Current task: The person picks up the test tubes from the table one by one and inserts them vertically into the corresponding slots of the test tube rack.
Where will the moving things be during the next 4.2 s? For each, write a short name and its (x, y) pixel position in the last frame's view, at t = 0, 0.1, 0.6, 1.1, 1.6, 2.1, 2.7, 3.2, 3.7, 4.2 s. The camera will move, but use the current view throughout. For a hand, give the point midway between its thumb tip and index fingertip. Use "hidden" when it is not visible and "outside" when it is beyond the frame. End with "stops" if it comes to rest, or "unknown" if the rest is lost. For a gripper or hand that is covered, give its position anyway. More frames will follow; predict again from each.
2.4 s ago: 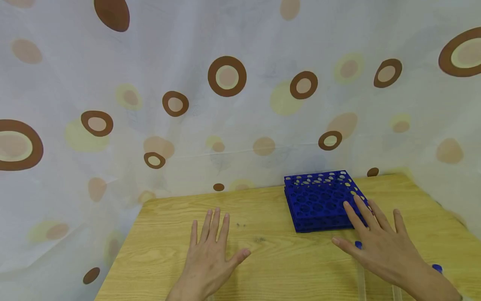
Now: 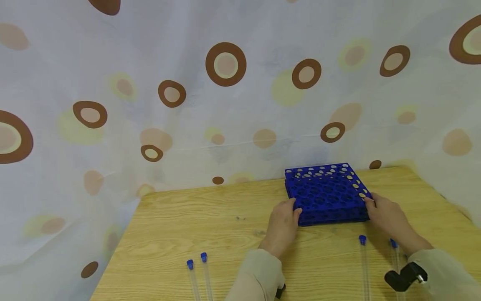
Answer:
blue test tube rack: (328, 195) (328, 195) (322, 195) (311, 197) (301, 200) (297, 204) (289, 212) (289, 218) (289, 227) (289, 236)
left hand: (301, 202) (301, 202) (296, 205) (284, 212) (274, 216) (269, 219) (259, 227) (258, 232) (258, 242) (257, 252)
right hand: (367, 196) (366, 196) (360, 197) (349, 197) (337, 202) (333, 206) (328, 217) (329, 222) (331, 232) (332, 242)

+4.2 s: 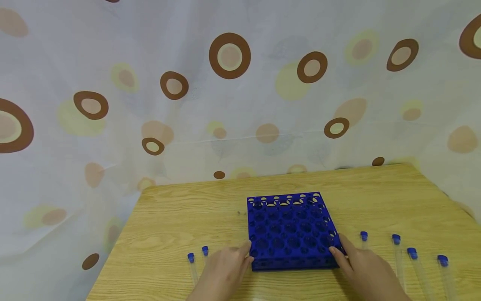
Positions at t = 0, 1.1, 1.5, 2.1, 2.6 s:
right hand: (334, 239) (336, 250) (336, 249) (336, 249) (343, 247)

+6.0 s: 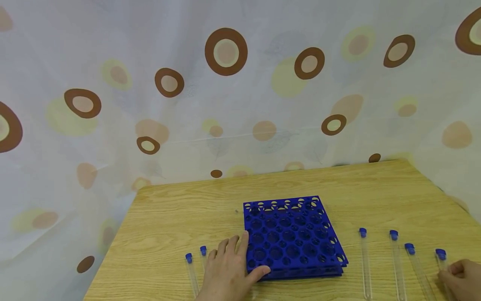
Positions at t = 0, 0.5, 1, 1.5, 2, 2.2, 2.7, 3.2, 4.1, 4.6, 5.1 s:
clear test tube with blue cap: hidden hidden (416, 260) (393, 249) (375, 234) (369, 232) (357, 232) (352, 236) (344, 245) stops

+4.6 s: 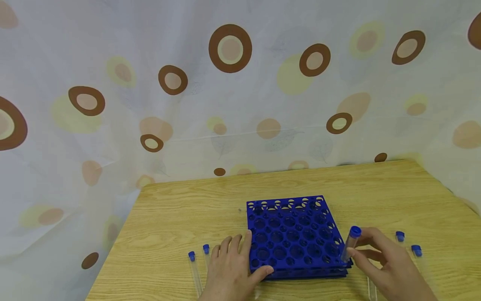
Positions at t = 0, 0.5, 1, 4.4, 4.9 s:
clear test tube with blue cap: (425, 271) (425, 271) hidden (419, 262) (404, 250)
right hand: (349, 240) (350, 241) (376, 230) (415, 249) (397, 225)

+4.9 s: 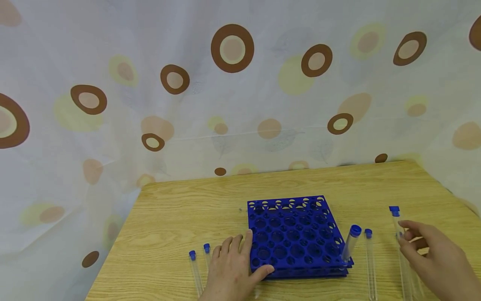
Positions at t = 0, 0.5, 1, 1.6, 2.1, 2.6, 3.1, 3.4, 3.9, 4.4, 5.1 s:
clear test tube with blue cap: (405, 250) (393, 234) (378, 220) (356, 219) (347, 223) (342, 228) stops
right hand: (397, 226) (388, 215) (380, 213) (361, 214) (350, 217) (346, 221) (343, 224) (344, 224) (355, 221) (394, 220) (412, 235)

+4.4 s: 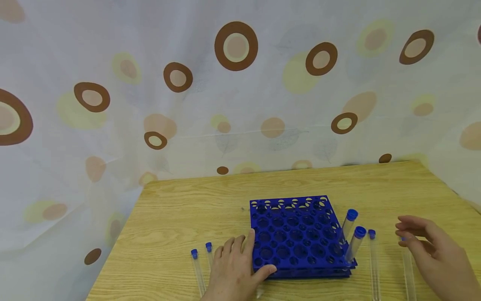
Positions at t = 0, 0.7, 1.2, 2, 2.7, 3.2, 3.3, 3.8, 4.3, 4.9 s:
clear test tube with blue cap: (409, 272) (409, 272) (409, 272) (409, 269) (409, 265) (401, 250) (399, 247) (386, 223) (362, 208) (344, 209)
right hand: (398, 221) (416, 236) unknown

